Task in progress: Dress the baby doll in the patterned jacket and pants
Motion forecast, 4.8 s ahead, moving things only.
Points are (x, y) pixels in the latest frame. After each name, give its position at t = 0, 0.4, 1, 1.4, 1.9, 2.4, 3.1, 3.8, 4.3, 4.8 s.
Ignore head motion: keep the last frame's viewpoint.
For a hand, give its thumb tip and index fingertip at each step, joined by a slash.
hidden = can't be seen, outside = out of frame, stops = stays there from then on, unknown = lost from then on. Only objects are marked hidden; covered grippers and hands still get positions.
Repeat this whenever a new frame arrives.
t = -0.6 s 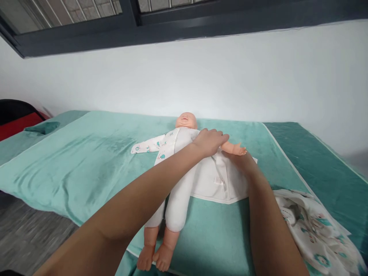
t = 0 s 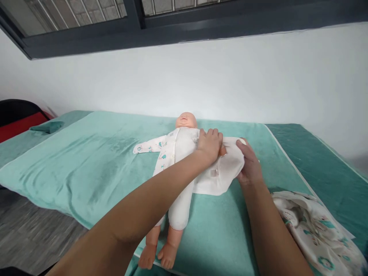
baby doll: (179, 157) (184, 163) stops
white patterned baby jacket: (204, 167) (199, 157) (187, 151) (186, 156) (188, 153) (187, 157) (185, 155) stops
left hand: (218, 144)/(218, 137) (205, 134)/(209, 136) (194, 128)/(190, 127) (199, 137)/(192, 131) (188, 133)/(188, 129) (191, 139)/(192, 127) (175, 158)/(180, 148) (156, 156)/(157, 153) (158, 153)/(162, 148) (161, 154)/(163, 149)
right hand: (237, 141)/(238, 143) (217, 167)/(207, 144) (188, 170)/(183, 171) (185, 176)/(181, 179) (190, 176)/(174, 176) (191, 173)/(185, 175) (190, 194)/(197, 186) (212, 192)/(213, 193) (193, 182)/(188, 175) (208, 174)/(206, 175)

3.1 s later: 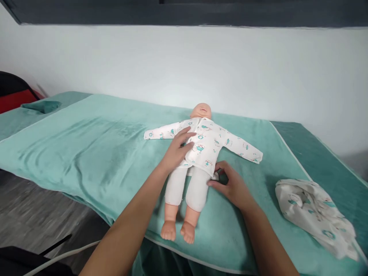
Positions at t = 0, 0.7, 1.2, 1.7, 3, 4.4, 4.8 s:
baby doll: (194, 153) (194, 153) (194, 153) (194, 153) (196, 154) (200, 147) (200, 147)
left hand: (193, 144)/(197, 136) (173, 142)/(172, 140) (174, 139)/(176, 136) (176, 141)/(177, 137) (181, 137)/(180, 135) (173, 129)/(174, 130) (174, 129)/(175, 130)
right hand: (207, 179)/(213, 172) (227, 178)/(229, 179) (212, 168)/(206, 161) (226, 161)/(223, 162) (216, 142)/(218, 151) (206, 119)/(210, 119) (203, 126)/(203, 120)

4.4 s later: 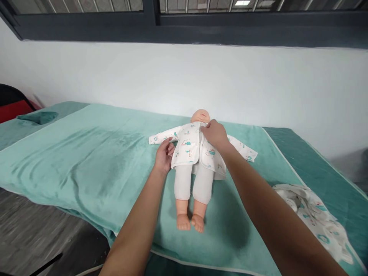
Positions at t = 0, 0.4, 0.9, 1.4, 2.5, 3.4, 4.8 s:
white patterned baby jacket: (198, 145) (198, 144) (200, 145) (201, 147) (201, 150) (207, 164) (207, 164)
white patterned baby pants: (313, 217) (313, 217) (313, 217) (290, 207) (239, 221) (243, 219) (192, 208)
left hand: (170, 137)/(171, 138) (171, 138)/(173, 138) (178, 152)/(175, 146) (173, 168)/(175, 157) (175, 167)/(176, 161) (189, 227)/(187, 201) (170, 157)/(145, 159)
right hand: (202, 127)/(206, 127) (199, 134)/(199, 129) (247, 217)/(241, 194) (296, 210)/(306, 213) (224, 179)/(225, 181) (263, 215)/(270, 209) (232, 192)/(241, 179)

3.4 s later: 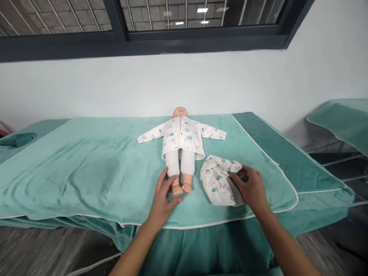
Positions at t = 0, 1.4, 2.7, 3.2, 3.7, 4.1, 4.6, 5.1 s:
white patterned baby pants: (221, 181) (172, 159) (170, 164) (179, 162) (189, 195) (187, 198) (189, 182) (188, 171)
left hand: (181, 193)/(177, 176) (152, 127)/(138, 135) (168, 142)/(167, 136) (171, 152)/(175, 144) (188, 168)/(186, 167) (189, 174)/(190, 174) (195, 167)/(196, 162) (189, 146)/(190, 139)
right hand: (232, 172)/(238, 168) (180, 130)/(191, 131) (167, 163)/(171, 170) (193, 126)/(185, 128) (196, 182)/(193, 183) (198, 174)/(194, 173) (203, 155)/(203, 155) (205, 151)/(203, 147)

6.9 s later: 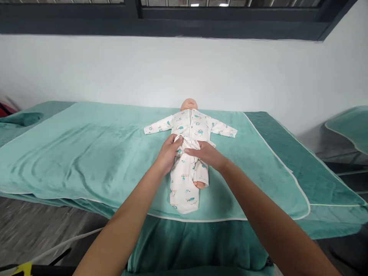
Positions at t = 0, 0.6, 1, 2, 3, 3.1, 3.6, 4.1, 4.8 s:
white patterned baby pants: (187, 170) (186, 168) (191, 167) (202, 188) (191, 179) (189, 176) (188, 178) (185, 172) (187, 173)
left hand: (185, 136)/(181, 142) (186, 136)/(185, 139) (194, 153)/(190, 153) (192, 180)/(192, 175) (172, 162)/(172, 161) (172, 158)/(173, 157) (171, 161)/(170, 160) (182, 180)/(170, 170) (169, 175)/(168, 182)
right hand: (184, 149)/(183, 149) (183, 159)/(185, 156) (192, 146)/(194, 145) (191, 164)/(189, 166) (186, 160)/(187, 160) (188, 158)/(187, 158) (186, 168)/(185, 164) (186, 155)/(186, 156) (187, 158)/(187, 156)

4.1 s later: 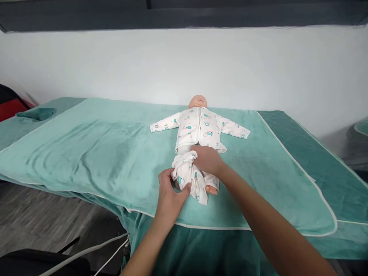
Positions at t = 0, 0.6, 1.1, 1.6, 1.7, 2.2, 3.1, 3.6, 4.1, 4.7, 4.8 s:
white patterned baby pants: (191, 175) (193, 175) (187, 180) (188, 173) (189, 177) (192, 176) (191, 172) (191, 169) (192, 166) (196, 168) (196, 168)
left hand: (188, 183)/(175, 171) (175, 176)/(173, 184) unknown
right hand: (193, 156)/(193, 158) (194, 160)/(194, 157) (191, 172)/(192, 166) (188, 170)/(194, 166) (192, 168)/(193, 165) (196, 156)/(197, 156) (199, 152)/(196, 151) (192, 165)/(192, 161) (194, 155)/(192, 154) (208, 147)/(209, 140) (204, 147)/(206, 141)

